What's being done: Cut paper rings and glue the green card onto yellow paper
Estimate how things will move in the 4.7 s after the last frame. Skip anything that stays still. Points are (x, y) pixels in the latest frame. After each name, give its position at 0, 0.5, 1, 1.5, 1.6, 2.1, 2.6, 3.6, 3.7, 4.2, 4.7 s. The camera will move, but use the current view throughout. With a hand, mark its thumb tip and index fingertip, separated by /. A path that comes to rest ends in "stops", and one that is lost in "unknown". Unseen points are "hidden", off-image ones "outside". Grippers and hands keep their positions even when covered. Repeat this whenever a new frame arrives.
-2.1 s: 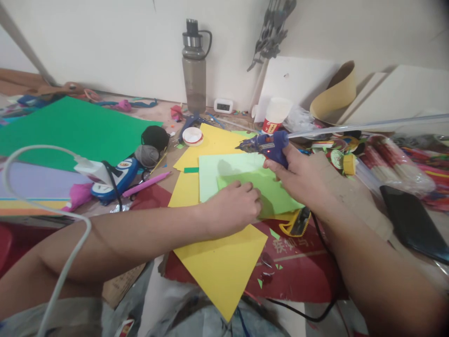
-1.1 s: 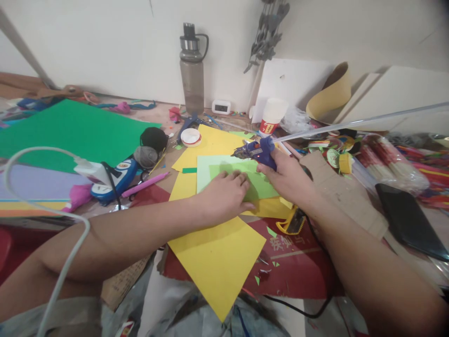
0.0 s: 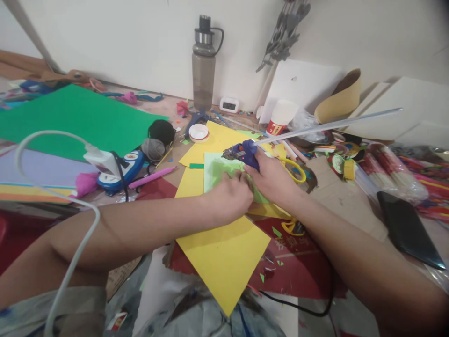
blue hot glue gun: (245, 153) (267, 151) (264, 153) (251, 155) (259, 153) (260, 154) (269, 153) (270, 157) (260, 162) (243, 154) (251, 152)
bright green paper rectangle: (250, 183) (254, 184) (254, 185) (254, 186) (254, 188) (256, 191) (256, 192) (257, 193) stops
left hand: (243, 196)/(244, 187) (254, 203)/(247, 184) (254, 201)/(246, 185) (249, 202)/(245, 193) (253, 206)/(245, 195) (260, 215)/(247, 201) (261, 217)/(248, 202) (261, 219)/(247, 208) stops
right hand: (248, 166)/(245, 159) (267, 163)/(266, 161) (264, 165)/(263, 162) (254, 168)/(253, 166) (261, 167)/(260, 164) (262, 168)/(261, 165) (267, 168)/(267, 167) (271, 172)/(272, 172) (266, 174)/(266, 174) (248, 170)/(248, 168) (249, 166)/(248, 163)

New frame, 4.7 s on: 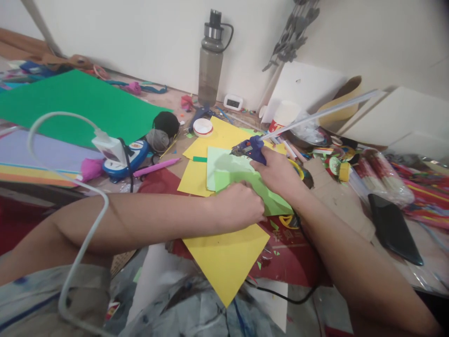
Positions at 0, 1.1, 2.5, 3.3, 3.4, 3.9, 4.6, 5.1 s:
blue hot glue gun: (253, 148) (248, 154) (278, 151) (271, 148) (267, 147) (261, 147) (281, 151) (267, 156)
right hand: (250, 161)/(249, 159) (250, 166)/(250, 165) (279, 163)/(280, 157) (270, 161)/(269, 158) (266, 160)/(265, 157) (262, 160)/(261, 156) (278, 165)/(278, 164) (272, 169)/(273, 169)

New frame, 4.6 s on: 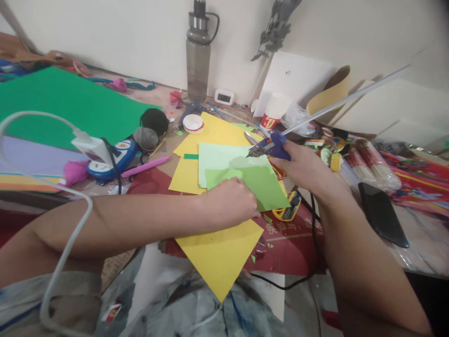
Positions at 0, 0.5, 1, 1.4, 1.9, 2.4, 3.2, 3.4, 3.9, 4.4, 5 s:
blue hot glue gun: (273, 145) (259, 151) (275, 146) (272, 146) (278, 147) (274, 148) (273, 146) (271, 143) (276, 138) (283, 141) (276, 137)
bright green paper rectangle: (249, 187) (249, 187) (249, 188) (249, 188) (249, 189) (246, 191) (246, 191) (246, 190) (244, 192) (244, 197) (237, 211)
left hand: (255, 214)/(240, 200) (253, 212)/(240, 199) (254, 214)/(240, 201) (255, 215)/(240, 200) (253, 216)/(240, 205) (249, 218)/(237, 209) (249, 219)/(237, 210) (259, 220)/(239, 203) (260, 212)/(248, 187) (259, 213)/(250, 182) (242, 250)/(242, 204)
right hand: (270, 159)/(270, 158) (265, 163)/(266, 163) (271, 159)/(272, 159) (272, 158)/(270, 154) (277, 158)/(278, 156) (274, 162)/(276, 161) (273, 157)/(272, 154) (272, 155)/(270, 150) (272, 151)/(271, 146) (278, 156)/(276, 149) (268, 150)/(269, 145)

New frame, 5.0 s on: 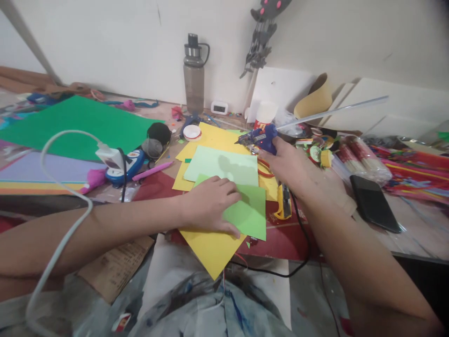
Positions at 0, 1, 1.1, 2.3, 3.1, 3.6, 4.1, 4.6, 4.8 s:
blue hot glue gun: (264, 139) (284, 137) (289, 136) (274, 139) (269, 142) stops
bright green paper rectangle: (234, 206) (264, 120) (265, 110) (229, 166) (229, 168) stops
left hand: (239, 239)/(238, 200) (251, 120)/(233, 121) (244, 122)/(232, 122) (222, 173)/(225, 176) (226, 180)/(222, 179) (229, 176)/(235, 163) (230, 177)/(237, 162) (230, 183)/(240, 163) (229, 188)/(240, 168)
right hand: (258, 150)/(259, 147) (275, 146)/(274, 144) (278, 144)/(278, 141) (266, 151)/(266, 147) (262, 154)/(265, 152) stops

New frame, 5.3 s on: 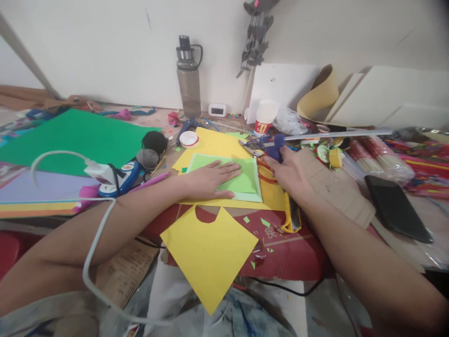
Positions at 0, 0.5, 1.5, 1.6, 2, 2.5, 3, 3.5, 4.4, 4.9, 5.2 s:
blue hot glue gun: (271, 147) (282, 142) (332, 189) stops
bright green paper rectangle: (226, 174) (221, 171) (217, 171) (217, 173) (218, 173) (218, 173) (217, 174) (213, 177) (231, 159) stops
pale green card: (225, 179) (222, 175) (219, 174) (219, 176) (219, 177) (219, 177) (218, 178) (215, 181) (235, 161) stops
left hand: (235, 196)/(243, 172) (235, 191)/(235, 171) (234, 187)/(236, 171) (234, 185)/(236, 169) (223, 173)/(218, 150) (224, 184)/(222, 156) (223, 166)/(223, 158) (215, 153)/(214, 158) (217, 135)/(210, 148) (216, 136)/(216, 145) (217, 137)/(214, 148)
right hand: (263, 157)/(265, 152) (275, 150)/(276, 152) (339, 181)/(355, 189) unknown

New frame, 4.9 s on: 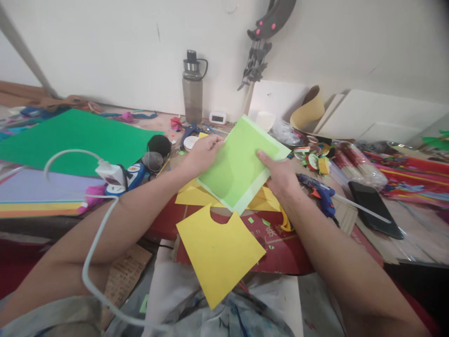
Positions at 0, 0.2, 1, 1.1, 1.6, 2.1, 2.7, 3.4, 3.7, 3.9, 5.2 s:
blue hot glue gun: (322, 194) (322, 194) (322, 194) (322, 194) (322, 194) (322, 194) (322, 194) (323, 191) (348, 181) (371, 172) (272, 144)
bright green paper rectangle: (239, 162) (239, 164) (239, 164) (240, 164) (240, 164) (225, 175) (232, 171) (228, 171) (228, 171) (228, 171) (234, 170)
pale green card: (241, 165) (241, 167) (242, 167) (242, 167) (242, 167) (226, 178) (233, 175) (229, 174) (229, 174) (229, 174) (234, 173)
yellow paper with round cutout: (218, 253) (218, 253) (218, 253) (218, 253) (218, 253) (218, 253) (218, 253) (215, 253) (216, 248) (226, 231) (227, 235)
left hand: (222, 142)/(221, 151) (223, 143)/(220, 153) (222, 144)/(221, 153) (222, 144)/(221, 153) (229, 160)/(225, 162) (219, 166)/(222, 158) (230, 185)/(228, 167) (225, 238)/(247, 225) (224, 238)/(238, 225) (233, 224)/(241, 208) (230, 183)/(230, 174)
right hand: (256, 150)/(260, 146) (257, 151)/(262, 147) (257, 152)/(263, 148) (257, 153)/(262, 148) (257, 153)/(262, 149) (235, 181)/(231, 166) (258, 155)/(254, 153) (314, 197)/(325, 200) unknown

